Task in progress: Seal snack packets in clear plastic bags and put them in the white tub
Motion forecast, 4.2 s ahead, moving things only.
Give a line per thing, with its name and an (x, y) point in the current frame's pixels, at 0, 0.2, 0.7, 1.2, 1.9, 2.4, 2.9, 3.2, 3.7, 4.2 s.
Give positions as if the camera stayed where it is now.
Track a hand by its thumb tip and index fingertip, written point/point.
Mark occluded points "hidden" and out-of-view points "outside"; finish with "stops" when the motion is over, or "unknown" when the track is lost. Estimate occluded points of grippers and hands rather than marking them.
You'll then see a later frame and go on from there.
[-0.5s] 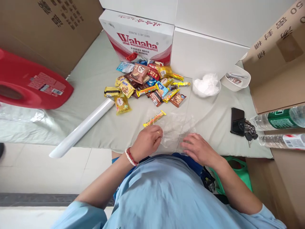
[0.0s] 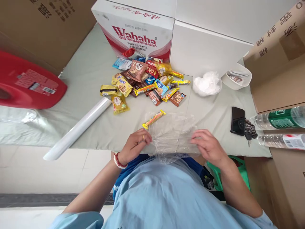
brown cookie snack packet: (178, 97) (178, 97) (178, 97) (176, 109) (174, 130) (171, 130) (171, 130) (171, 132) (180, 128) (176, 128)
brown and pink snack packet: (154, 97) (154, 97) (154, 97) (154, 97) (154, 97) (152, 96) (171, 126) (171, 129) (181, 125) (176, 125)
left hand: (149, 139)/(149, 147) (161, 130)/(161, 133) (163, 137)/(163, 126) (165, 139)/(164, 125) (161, 141)/(158, 124) (160, 140)/(156, 123) (159, 141)/(156, 123) (159, 140)/(156, 124) (161, 146)/(157, 125) (161, 146)/(156, 125)
right hand: (197, 145)/(187, 145) (163, 161)/(156, 161) (178, 112)/(177, 105) unknown

